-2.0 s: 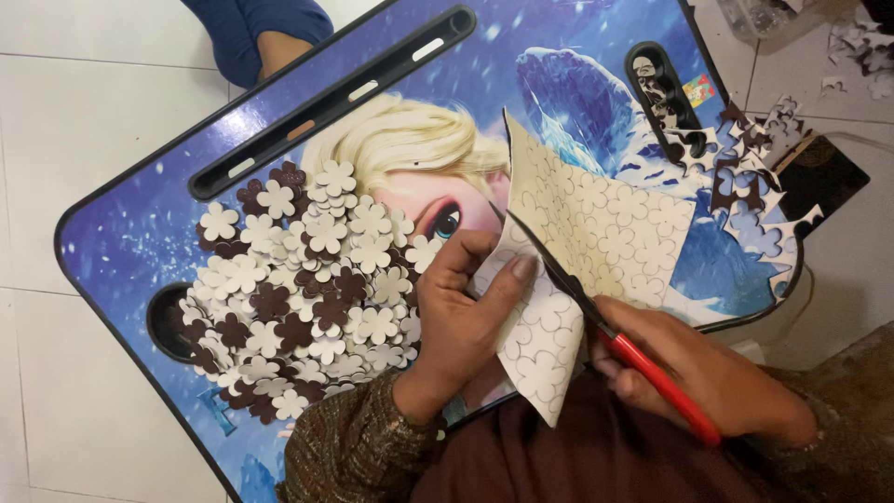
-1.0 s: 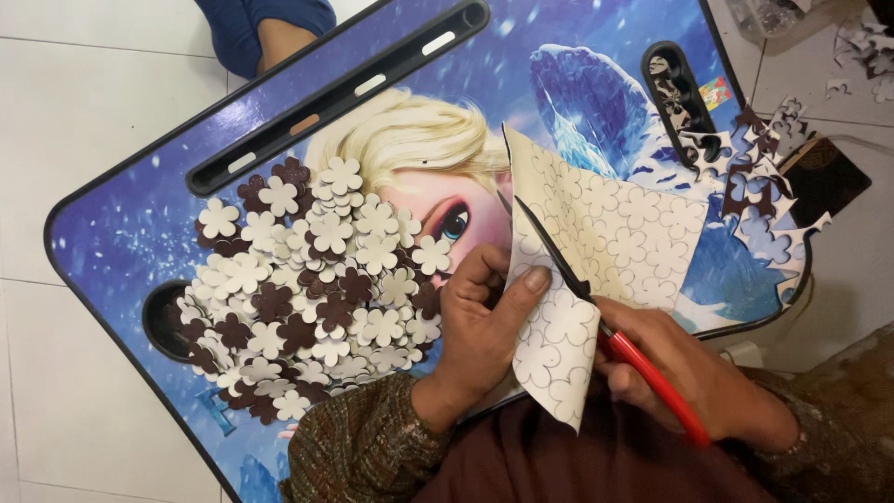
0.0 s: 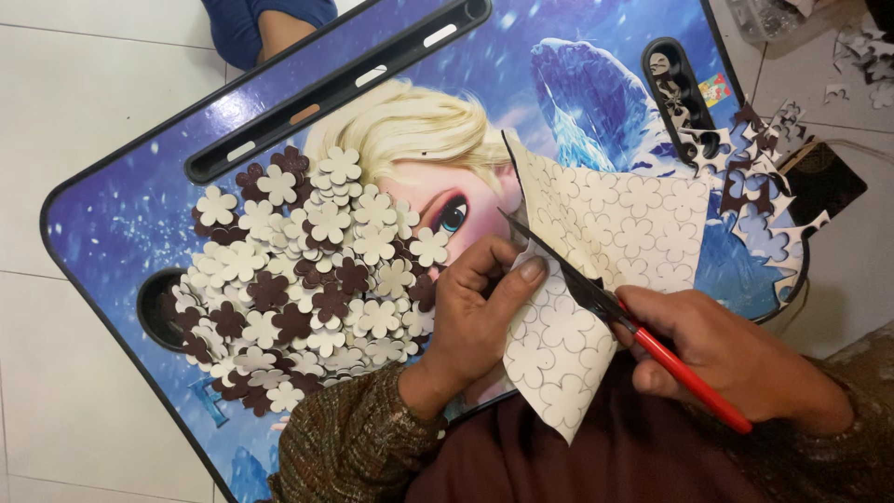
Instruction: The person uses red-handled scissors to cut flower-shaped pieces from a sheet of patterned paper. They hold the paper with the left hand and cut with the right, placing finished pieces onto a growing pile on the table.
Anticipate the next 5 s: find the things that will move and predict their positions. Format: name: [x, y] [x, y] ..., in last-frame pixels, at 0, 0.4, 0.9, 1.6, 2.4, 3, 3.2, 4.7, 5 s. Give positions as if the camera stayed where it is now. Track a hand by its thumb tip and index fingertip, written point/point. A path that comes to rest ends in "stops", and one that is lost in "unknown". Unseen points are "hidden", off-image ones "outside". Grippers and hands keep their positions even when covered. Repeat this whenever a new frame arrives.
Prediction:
red-handled scissors: [623, 320] [666, 311] [844, 323] [852, 257] [673, 359] [668, 355] [666, 354] [628, 272] [660, 252]
large flower-patterned sheet: [594, 263] [572, 228] [395, 99] [450, 166] [493, 192] [496, 195] [495, 196] [503, 192] [510, 198]
flower-patterned paper strip: hidden hidden [603, 100] [600, 128] [606, 153] [607, 158] [609, 158] [608, 139] [609, 140]
left hand: [536, 267]/[535, 281] [509, 218]/[511, 204] [506, 163]/[496, 143] [520, 247]/[522, 226] [585, 283]/[574, 258] [584, 288]/[575, 263] [586, 287]/[577, 262] [573, 287]/[568, 265] [586, 288]/[582, 273]
right hand: [622, 381]/[635, 346] [671, 374]/[668, 321] [832, 354]/[796, 333] [787, 286]/[820, 276] [672, 401]/[653, 376] [663, 393]/[679, 395] [659, 395]/[679, 395] [627, 283]/[658, 245] [655, 273]/[688, 229]

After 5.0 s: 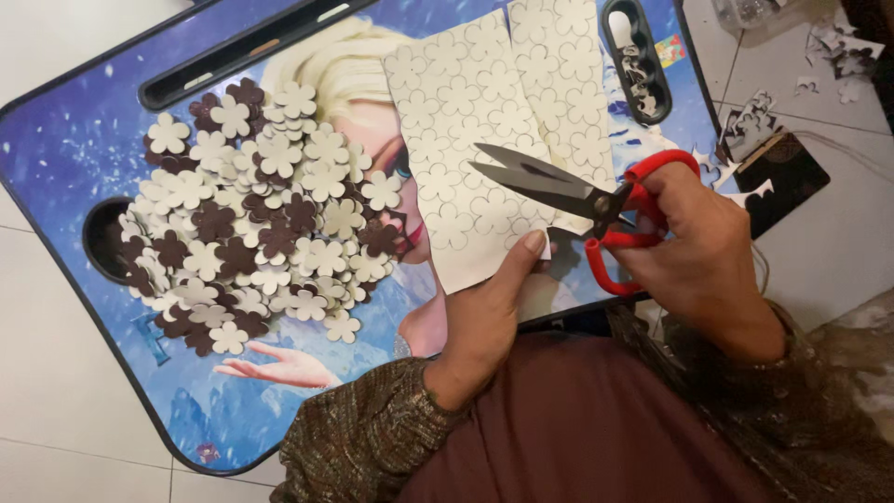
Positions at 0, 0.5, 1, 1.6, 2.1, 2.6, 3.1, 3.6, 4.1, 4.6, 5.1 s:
red-handled scissors: [609, 210] [706, 267] [712, 337] [657, 324] [620, 318] [618, 332] [614, 332] [614, 324] [703, 238] [581, 17] [616, 52]
large flower-patterned sheet: [467, 147] [509, 164] [438, 135] [419, 160] [420, 184] [428, 202] [426, 198] [427, 202] [455, 208] [439, 203] [452, 197]
flower-patterned paper strip: [564, 91] [591, 113] [579, 112] [568, 115] [561, 124] [554, 139] [551, 138] [552, 139] [554, 163] stops
left hand: [535, 240]/[534, 227] [533, 232]/[536, 201] [496, 221]/[514, 210] [485, 230]/[493, 195] [494, 256]/[484, 212] [484, 265]/[487, 227] [485, 269]/[486, 233] [490, 268]/[491, 235] [462, 299]/[407, 226] [430, 314]/[368, 265] [401, 316]/[376, 281]
right hand: [605, 232]/[635, 186] [672, 328]/[678, 276] [711, 379]/[689, 330] [665, 361]/[622, 326] [636, 341]/[580, 343] [628, 368]/[586, 366] [628, 355]/[592, 373] [625, 365]/[602, 367] [661, 289]/[706, 264] [572, 76]/[600, 13] [627, 28]/[651, 38]

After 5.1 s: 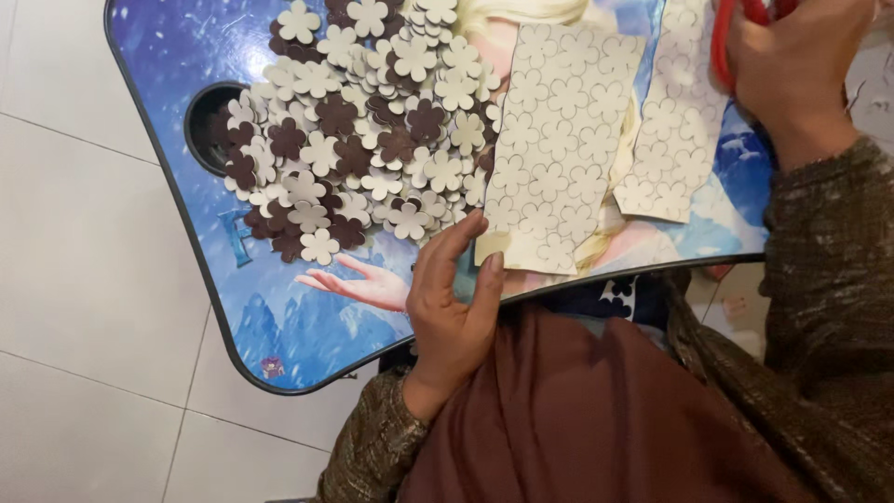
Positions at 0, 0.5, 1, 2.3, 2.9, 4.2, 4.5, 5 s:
red-handled scissors: [726, 35] [724, 38] [721, 40] [631, 359] [633, 326] [616, 334] stops
flower-patterned paper strip: [676, 119] [676, 119] [676, 119] [499, 171] [536, 204] [548, 222] stops
left hand: [494, 259]/[474, 220] [512, 260]/[502, 225] [511, 257]/[503, 225] [462, 284]/[393, 219] [499, 300]/[469, 242] [514, 305]/[493, 254] [512, 303]/[491, 253] [509, 285]/[488, 241]

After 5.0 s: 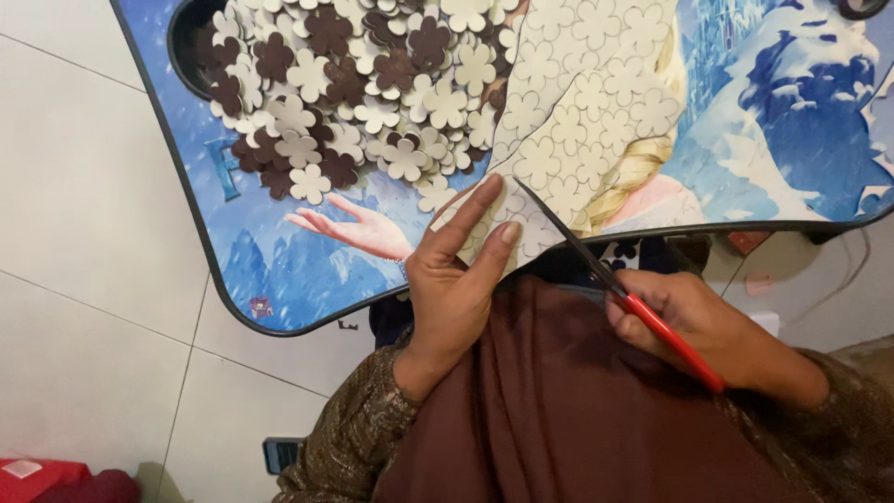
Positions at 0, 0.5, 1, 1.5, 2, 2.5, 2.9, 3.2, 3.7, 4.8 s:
red-handled scissors: [623, 293] [609, 273] [615, 276] [630, 281] [627, 272] [604, 272] [602, 278] [604, 276] [601, 270] [627, 269]
flower-patterned paper strip: [566, 162] [597, 167] [606, 163] [616, 165] [614, 150] [619, 100] stops
small flower-patterned paper piece: hidden hidden hidden hidden hidden [425, 100] [506, 150] [515, 152] [516, 155] [583, 204]
left hand: [513, 230]/[493, 180] [542, 252]/[528, 197] [549, 259]/[539, 197] [559, 272]/[554, 211] [541, 264]/[538, 200] [434, 181]/[357, 101] [504, 219]/[476, 157] [516, 220]/[477, 144] [523, 217]/[473, 136] [567, 250]/[551, 179]
right hand: [608, 327]/[622, 330] [611, 316]/[569, 249] [621, 323]/[592, 268] [645, 329]/[589, 259] [619, 317]/[627, 302] [603, 333]/[567, 268] [597, 340]/[550, 248] [598, 340]/[555, 249] [600, 332]/[588, 284] [630, 328]/[575, 227]

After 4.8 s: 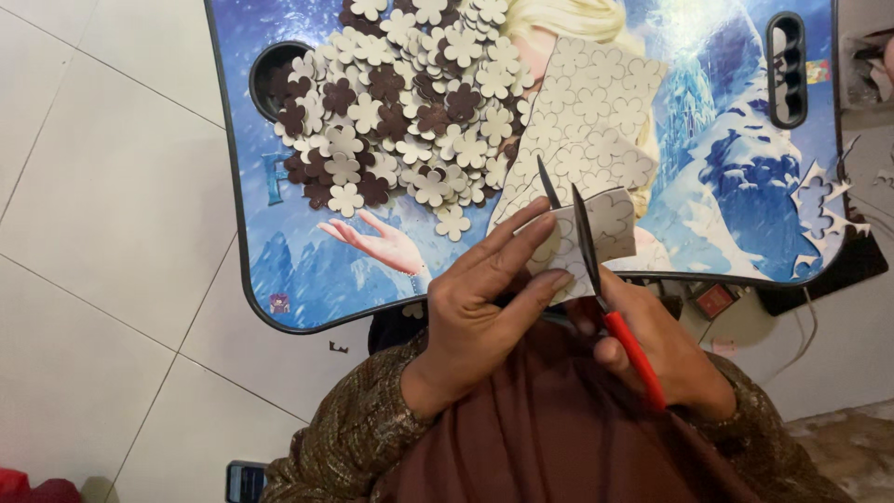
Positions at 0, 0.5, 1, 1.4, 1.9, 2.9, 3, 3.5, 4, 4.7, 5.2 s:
red-handled scissors: [605, 305] [600, 294] [603, 302] [610, 299] [609, 299] [615, 315] [619, 317] [625, 321] [617, 327] [615, 330] [617, 305]
small flower-patterned paper piece: [573, 245] [554, 243] [543, 248] [563, 264] [567, 263] [555, 258] [559, 262] [566, 271] [553, 275] [552, 275] [581, 275]
flower-patterned paper offcut: hidden [587, 202] [552, 186] stops
left hand: [557, 281]/[549, 222] [550, 266]/[537, 210] [540, 265]/[544, 227] [557, 278]/[570, 240] [565, 280]/[573, 237] [541, 286]/[553, 257] [549, 289]/[563, 260] [553, 296]/[568, 280] [527, 299]/[547, 283] [529, 287]/[537, 271] [576, 296]/[584, 258]
right hand: [605, 347]/[563, 270] [591, 327]/[593, 319] [594, 347]/[573, 269] [613, 342]/[572, 260] [609, 344]/[572, 262] [621, 363]/[597, 326] [623, 367]/[587, 305] [642, 372]/[596, 317] [620, 381]/[606, 320] [607, 382]/[605, 325] [637, 359]/[579, 261]

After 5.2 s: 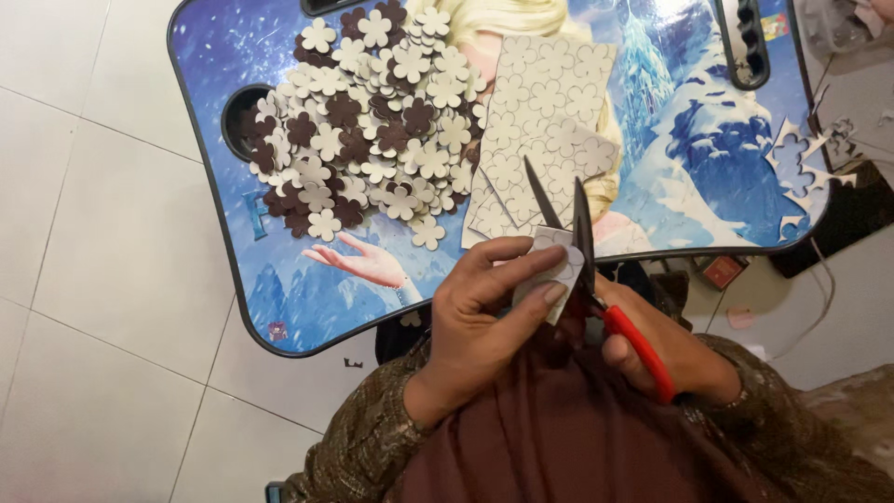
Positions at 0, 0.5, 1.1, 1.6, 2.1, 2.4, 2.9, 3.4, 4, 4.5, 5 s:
red-handled scissors: [595, 296] [594, 300] [598, 297] [600, 296] [608, 291] [608, 293] [607, 300] [611, 307] [692, 201] [664, 220] [698, 253]
small flower-patterned paper piece: [553, 271] [551, 268] [570, 275] [571, 274] [576, 266] [571, 268] [550, 269] [542, 270] [546, 266] [532, 183] [627, 180]
left hand: [552, 293]/[554, 255] [554, 292]/[549, 253] [568, 300]/[568, 267] [566, 298]/[565, 265] [564, 288]/[570, 254] [560, 293]/[566, 254] [539, 291]/[550, 254] [531, 288]/[546, 255] [545, 273]/[469, 164] [549, 197]/[556, 174] [650, 203]/[648, 158]
right hand: [613, 349]/[558, 256] [616, 354]/[561, 261] [616, 345]/[542, 276] [611, 345]/[547, 272] [622, 344]/[558, 258] [626, 343]/[563, 268] [627, 345]/[584, 316] [624, 352]/[605, 322] [591, 261]/[623, 228] [657, 280]/[608, 234] [723, 320]/[632, 254]

